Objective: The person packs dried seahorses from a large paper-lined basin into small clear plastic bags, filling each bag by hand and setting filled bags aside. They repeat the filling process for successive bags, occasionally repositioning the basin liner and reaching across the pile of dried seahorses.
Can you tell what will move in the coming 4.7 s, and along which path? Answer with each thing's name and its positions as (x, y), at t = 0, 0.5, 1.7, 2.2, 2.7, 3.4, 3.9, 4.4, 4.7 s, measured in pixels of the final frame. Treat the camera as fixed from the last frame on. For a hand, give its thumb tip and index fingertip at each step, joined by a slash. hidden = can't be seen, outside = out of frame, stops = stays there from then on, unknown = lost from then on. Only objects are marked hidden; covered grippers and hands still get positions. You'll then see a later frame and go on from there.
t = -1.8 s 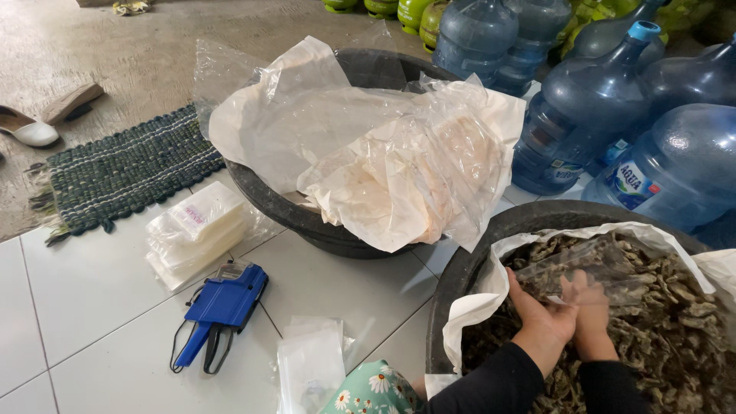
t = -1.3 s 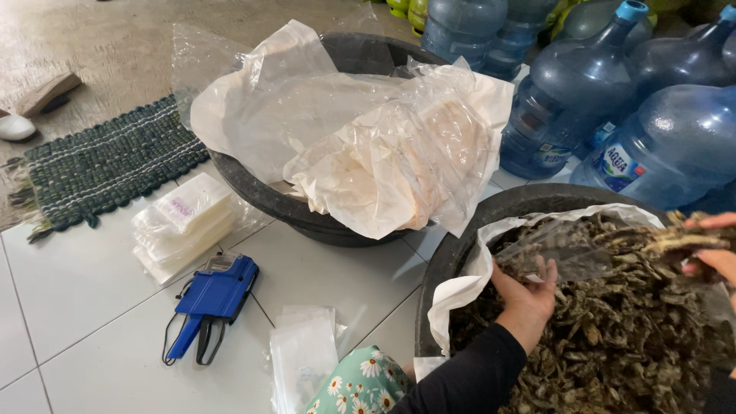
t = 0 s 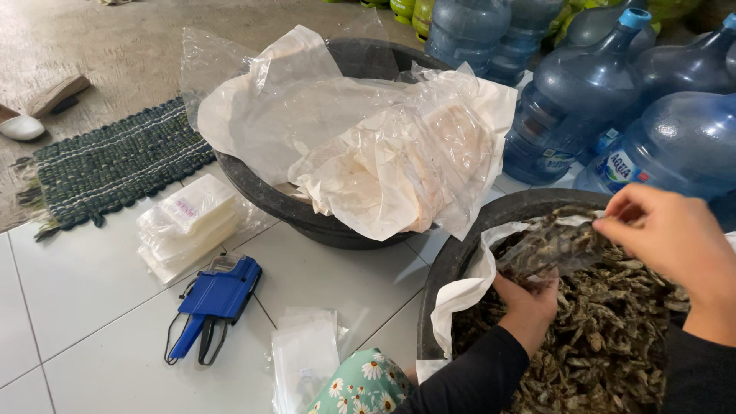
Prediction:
small clear plastic bag: (546, 253) (553, 250) (651, 340) (623, 348) (639, 370) (595, 332) (581, 306) (579, 301) (640, 361)
handful of dried seahorses: (584, 235) (599, 233) (725, 357) hidden hidden hidden hidden hidden hidden
left hand: (485, 263)/(520, 263) (486, 260)/(517, 258) (571, 296)/(609, 307) (562, 278)/(593, 292) (600, 308)/(619, 318) (578, 294)/(584, 298) (564, 280)/(572, 277) (549, 273)/(564, 271) (604, 320)/(617, 322)
right hand: (603, 220)/(615, 216) (616, 228)/(621, 222) outside outside outside outside/(646, 413) outside outside/(665, 410) outside

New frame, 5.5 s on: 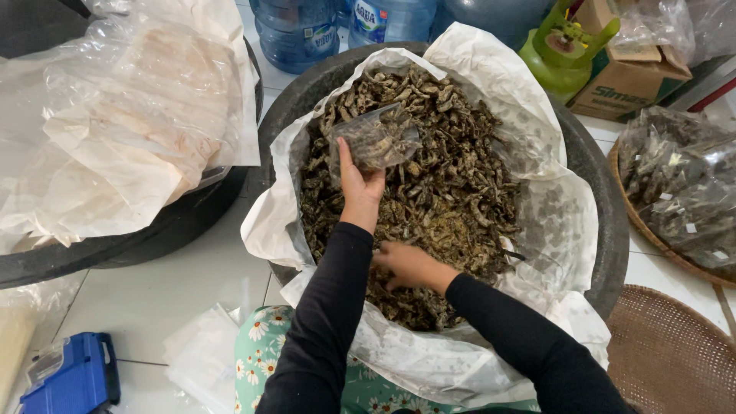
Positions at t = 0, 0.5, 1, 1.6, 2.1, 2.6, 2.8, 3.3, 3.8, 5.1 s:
small clear plastic bag: (375, 140) (395, 146) (423, 168) (443, 159) outside outside outside outside hidden hidden
white paper liner holding dried seahorses: (416, 205) (416, 205) (416, 205) (416, 205) (416, 205) (416, 205) (416, 205) (416, 205) (425, 217) (422, 219)
left hand: (339, 138)/(355, 133) (364, 137)/(379, 136) (416, 154)/(424, 155) (462, 183)/(466, 182) (462, 286)/(463, 253) (229, 347)/(188, 340) (231, 364)/(181, 356) (221, 374)/(160, 364) (188, 374)/(163, 378) outside
right hand: (389, 280)/(371, 258) (449, 177)/(454, 172) (446, 183)/(453, 160) (457, 203)/(472, 158) (687, 394)/outside outside outside outside (592, 323)/(578, 316) (563, 341)/(540, 322)

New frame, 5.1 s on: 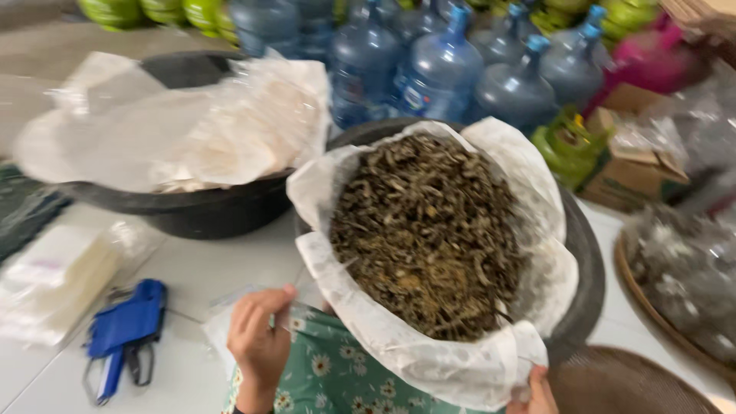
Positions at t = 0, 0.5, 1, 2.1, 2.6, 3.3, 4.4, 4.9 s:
small clear plastic bag: (301, 316) (225, 350) (284, 394) outside (380, 266) (423, 190) (439, 225) (432, 188)
white paper liner holding dried seahorses: (431, 239) hidden hidden (439, 266) (429, 273) (424, 246) stops
left hand: (281, 298)/(280, 295) (220, 346)/(222, 335) (259, 396)/(247, 394) outside (364, 261)/(354, 265) (421, 198)/(400, 192) (446, 237)/(436, 221) (428, 206)/(419, 192)

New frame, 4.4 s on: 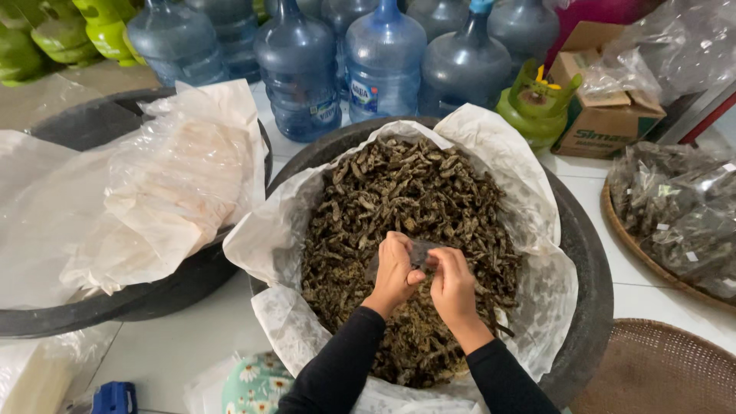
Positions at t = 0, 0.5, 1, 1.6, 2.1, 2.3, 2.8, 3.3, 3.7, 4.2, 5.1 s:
small clear plastic bag: (412, 255) (394, 214) (445, 251) (367, 214) (371, 213) (375, 210) (397, 218) (385, 226) (395, 219) (401, 221) (352, 208)
handful of dried seahorses: hidden hidden hidden hidden hidden hidden (460, 164) (417, 202) (424, 207) (428, 203) hidden
left hand: (421, 277)/(407, 249) (392, 241)/(381, 219) (440, 246)/(433, 225) (310, 214)/(330, 214) (318, 217)/(339, 221) (319, 219)/(344, 223) (346, 223)/(376, 234) (344, 229)/(375, 225) (340, 228)/(370, 227) (356, 224)/(381, 226) (313, 225)/(338, 204)
right hand: (437, 266)/(430, 253) (415, 269)/(408, 239) (427, 256)/(433, 218) (374, 223)/(348, 204) (376, 216)/(360, 199) (405, 215)/(397, 192) (452, 174)/(478, 155) (412, 220)/(412, 204) (425, 216)/(426, 199) (426, 213)/(431, 189) (371, 269)/(374, 224)

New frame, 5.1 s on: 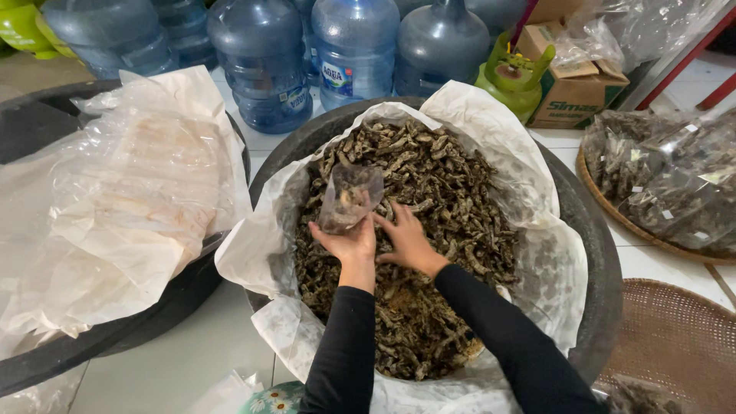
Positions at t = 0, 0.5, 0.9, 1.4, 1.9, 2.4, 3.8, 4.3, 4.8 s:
small clear plastic bag: (351, 198) (368, 195) (372, 197) (390, 199) (394, 206) (387, 200) (384, 207) (401, 206) (385, 207)
handful of dried seahorses: hidden hidden (432, 207) (441, 170) (424, 173) (411, 153) (411, 213) hidden hidden
left hand: (312, 221)/(334, 195) (321, 219)/(345, 197) (325, 223)/(348, 204) (335, 218)/(362, 210) (345, 221)/(368, 208) (344, 226)/(369, 205) (341, 208)/(358, 195) (369, 202)/(390, 195) (340, 211)/(356, 198)
right hand: (378, 260)/(375, 213) (350, 237)/(348, 209) (436, 228)/(429, 208) (462, 196)/(445, 167) (438, 195)/(420, 176) (427, 159)/(423, 132) (433, 233)/(440, 222) (438, 233)/(419, 222) (433, 230)/(439, 221)

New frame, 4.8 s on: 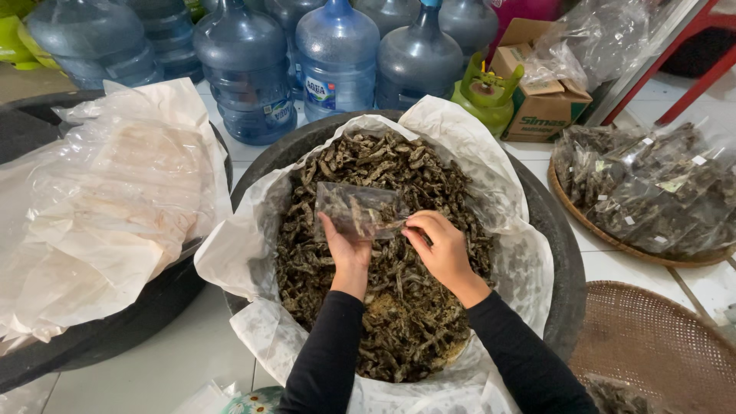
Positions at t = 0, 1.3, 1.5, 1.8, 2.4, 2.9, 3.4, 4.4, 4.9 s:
small clear plastic bag: (361, 212) (380, 214) (383, 218) (370, 216) (368, 226) (371, 221) (374, 231) outside (650, 407)
left hand: (319, 217)/(335, 205) (356, 209)/(376, 205) (360, 211)/(383, 209) (358, 212)/(378, 209) (327, 218)/(347, 226) (336, 218)/(360, 215) (366, 222)/(382, 218) unknown
right hand: (404, 232)/(410, 222) (416, 227)/(415, 220) (416, 232)/(414, 222) (397, 238)/(393, 219) (393, 249)/(400, 251) (401, 244)/(407, 245) (396, 256)/(396, 224) (675, 387)/(692, 400) (630, 401)/(648, 388)

